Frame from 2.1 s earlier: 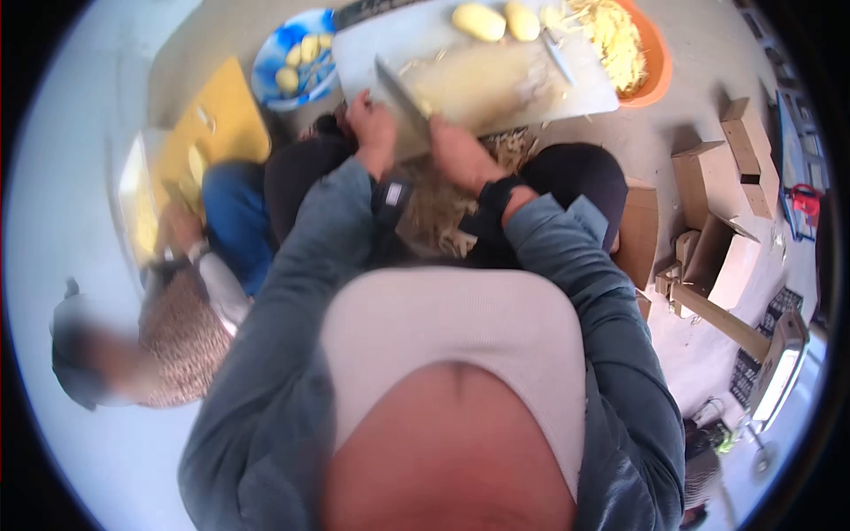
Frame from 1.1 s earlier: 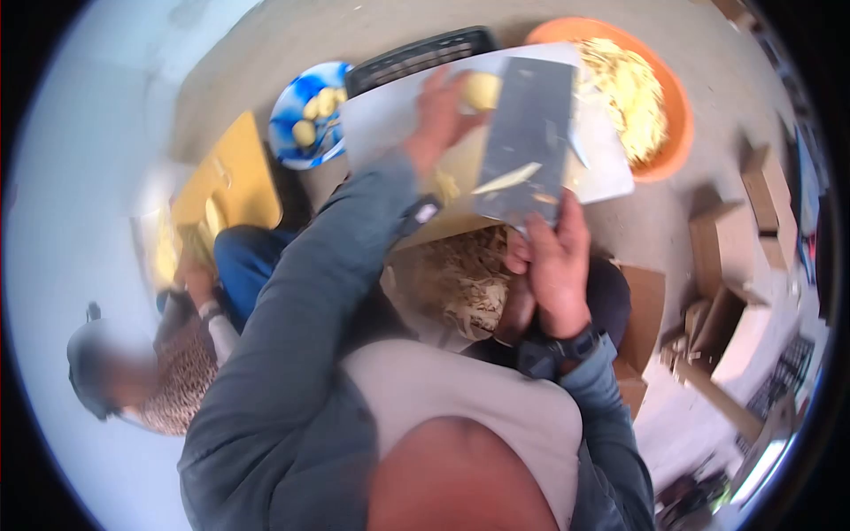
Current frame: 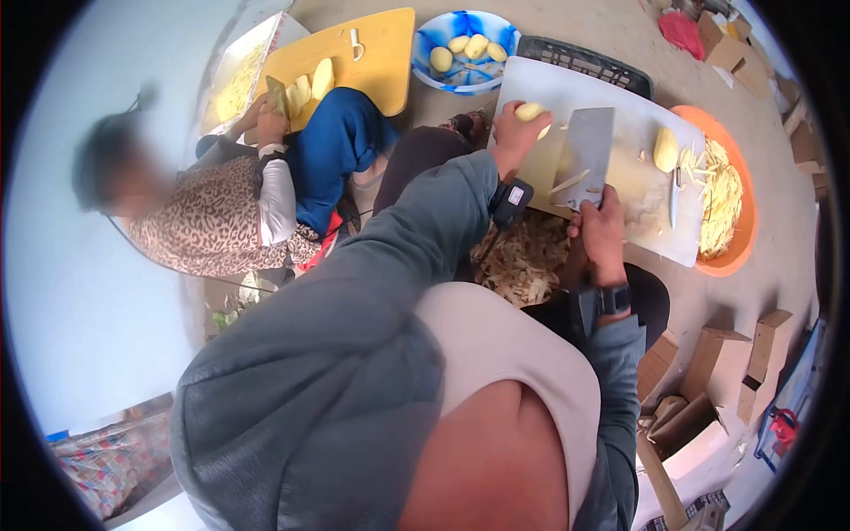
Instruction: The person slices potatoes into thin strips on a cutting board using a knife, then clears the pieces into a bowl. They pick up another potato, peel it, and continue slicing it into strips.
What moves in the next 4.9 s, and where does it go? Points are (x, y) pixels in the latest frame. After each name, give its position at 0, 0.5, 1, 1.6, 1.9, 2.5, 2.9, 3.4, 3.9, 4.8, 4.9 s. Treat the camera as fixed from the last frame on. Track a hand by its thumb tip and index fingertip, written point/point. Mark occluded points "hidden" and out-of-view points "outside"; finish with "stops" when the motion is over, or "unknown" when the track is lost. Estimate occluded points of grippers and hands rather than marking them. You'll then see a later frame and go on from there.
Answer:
steel cleaver: (584, 162) (542, 160) (559, 159) (574, 147) (561, 154) (564, 157) (558, 158) (557, 157) (558, 145) stops
peeled potato: (533, 117) (534, 175) (496, 223) (483, 235) (515, 183) (543, 169) (541, 165) (544, 159) (541, 155) stops
left hand: (549, 117)/(522, 105) (546, 196)/(527, 162) (505, 231)/(502, 198) (487, 238)/(495, 209) (532, 189)/(527, 167) (546, 191)/(556, 159) (550, 191)/(527, 138) (552, 175)/(536, 137) (554, 162)/(542, 139) (548, 154)/(537, 136) (552, 154)/(541, 137)
right hand: (584, 202)/(586, 187) (557, 206)/(560, 199) (562, 198)/(567, 185) (574, 192)/(573, 176) (562, 200)/(568, 191) (572, 201)/(573, 194) (567, 201)/(568, 193) (566, 205)/(571, 186) (564, 208)/(570, 183) (550, 215)/(562, 194) (552, 212)/(564, 195)

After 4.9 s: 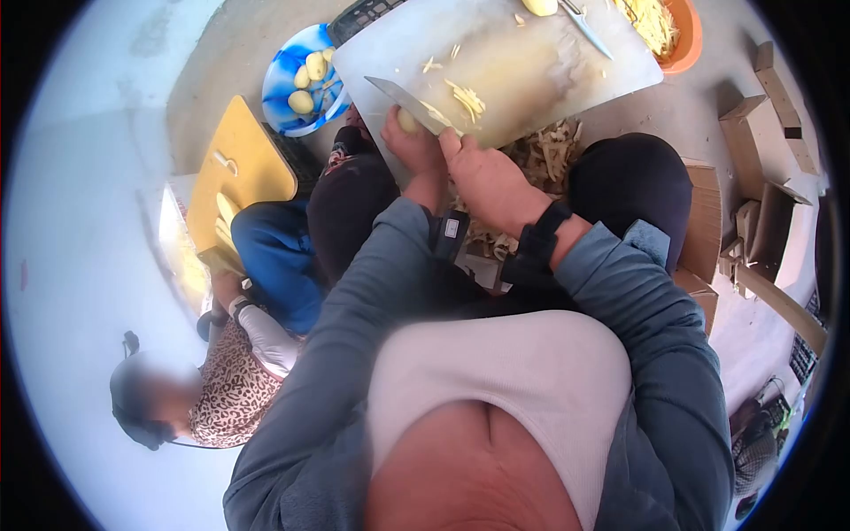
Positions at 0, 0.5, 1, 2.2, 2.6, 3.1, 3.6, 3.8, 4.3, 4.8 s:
steel cleaver: (410, 106) (412, 100) (413, 99) (410, 114) (413, 113) (406, 129) (408, 127) (407, 118) (402, 106) (398, 123)
left hand: (421, 109)/(399, 104) (420, 111)/(398, 104) (424, 111)/(400, 105) (419, 118)/(398, 110) (421, 122)/(400, 115) (421, 124)/(398, 118) (415, 127)/(395, 118) stops
right hand: (462, 170)/(457, 143) (469, 159)/(461, 143) (455, 141)/(453, 131) (469, 175)/(462, 160) (462, 164)/(458, 153) (471, 193)/(468, 178) (468, 199)/(463, 179) (465, 191)/(460, 171) (449, 161)/(446, 148) (463, 191)/(460, 176)

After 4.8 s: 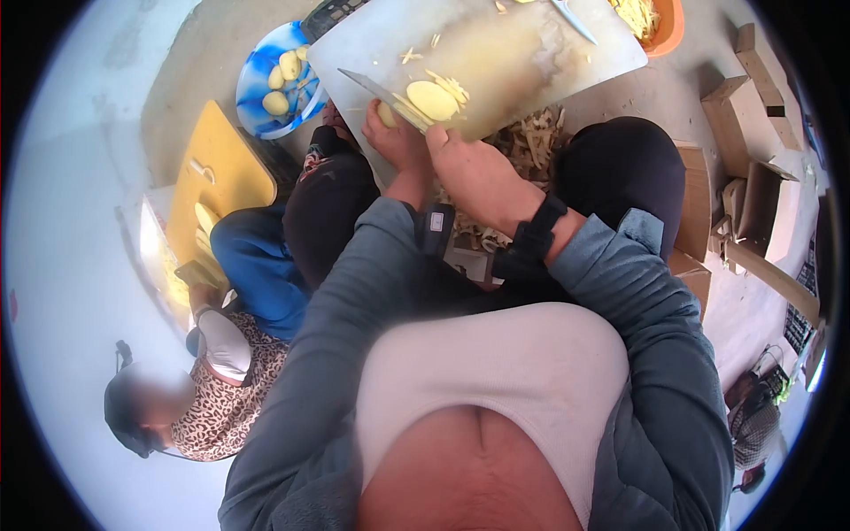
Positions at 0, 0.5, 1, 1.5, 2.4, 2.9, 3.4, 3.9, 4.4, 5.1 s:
right hand: (453, 163)/(449, 148) (448, 166)/(444, 148) (430, 148)/(431, 137) (434, 149)/(433, 137) (436, 161)/(434, 145) (421, 143)/(425, 134) (443, 168)/(438, 150) (439, 169)/(436, 152) (425, 157)/(422, 140) (427, 151)/(428, 141)

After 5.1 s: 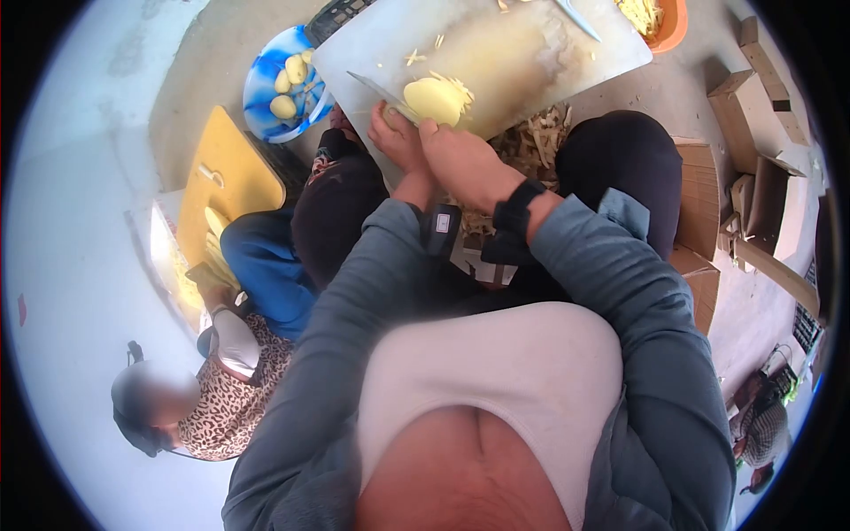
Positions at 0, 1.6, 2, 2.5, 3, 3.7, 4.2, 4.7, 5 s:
right hand: (437, 151)/(438, 142) (433, 156)/(433, 143) (436, 149)/(436, 139) (448, 174)/(444, 156) (444, 175)/(440, 157) (429, 157)/(429, 143) (439, 150)/(438, 139) (444, 172)/(440, 155) (443, 173)/(438, 155)

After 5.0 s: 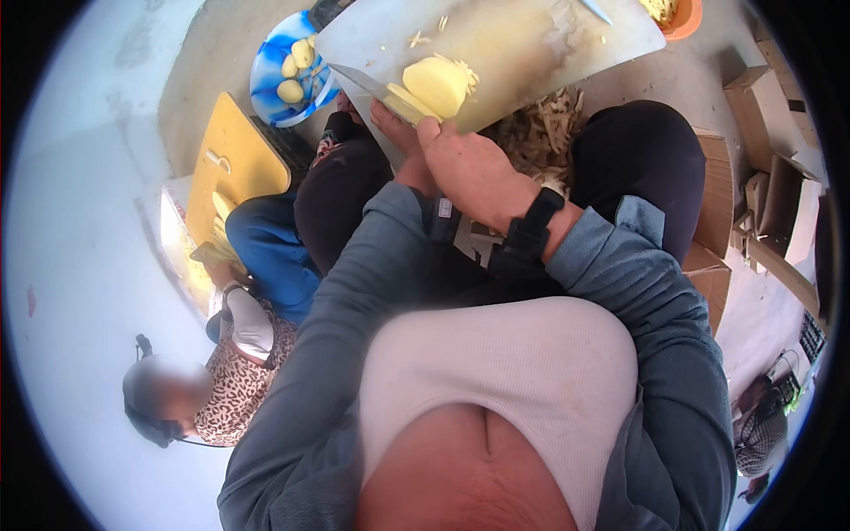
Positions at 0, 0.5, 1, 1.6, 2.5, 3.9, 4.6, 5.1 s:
steel cleaver: (379, 92) (376, 88) (383, 82) (390, 82) (382, 100) (378, 93) (378, 88) (397, 84)
right hand: (445, 158)/(440, 140) (437, 151)/(433, 134) (431, 132)/(431, 121) (438, 125)/(440, 118) (448, 163)/(446, 147) (443, 156)/(439, 140) (438, 147)/(435, 132) (444, 130)/(442, 118)

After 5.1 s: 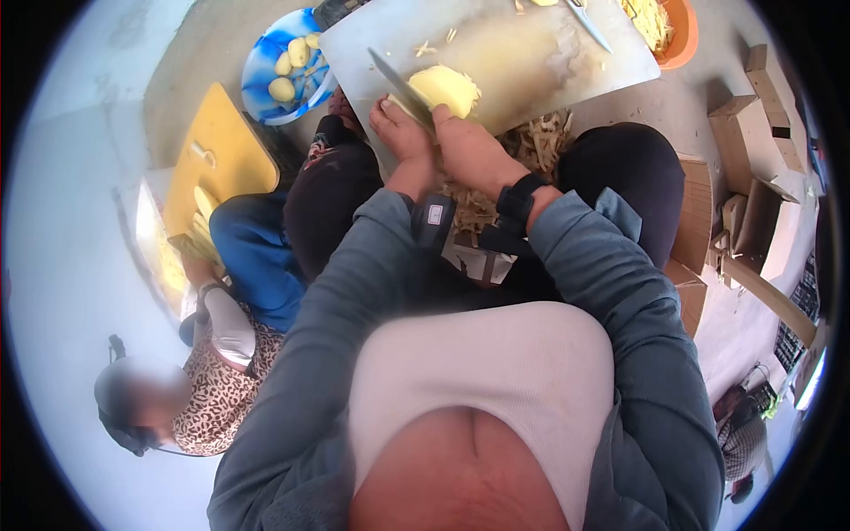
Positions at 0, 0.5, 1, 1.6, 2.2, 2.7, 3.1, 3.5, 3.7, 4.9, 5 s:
steel cleaver: (405, 92) (380, 96) (386, 101) (389, 97) (385, 93) (384, 90) (409, 89) (386, 88) (384, 97) (391, 94) (391, 93)
left hand: (384, 102)/(386, 97) (381, 103)/(385, 99) (431, 139)/(433, 128) (435, 152)/(436, 139) (404, 110)/(405, 104) (385, 102)/(386, 100) (388, 102)/(388, 97) (386, 101)/(387, 96) (384, 103)/(389, 99) (426, 127)/(425, 117) (420, 120)/(419, 112)
right hand: (446, 141)/(445, 130) (452, 163)/(448, 148) (446, 168)/(445, 152) (449, 167)/(446, 151) (438, 158)/(437, 142) (431, 149)/(432, 134) (448, 133)/(447, 121) (452, 149)/(446, 134) (454, 163)/(449, 148) (445, 162)/(446, 148) (445, 161)/(445, 146)

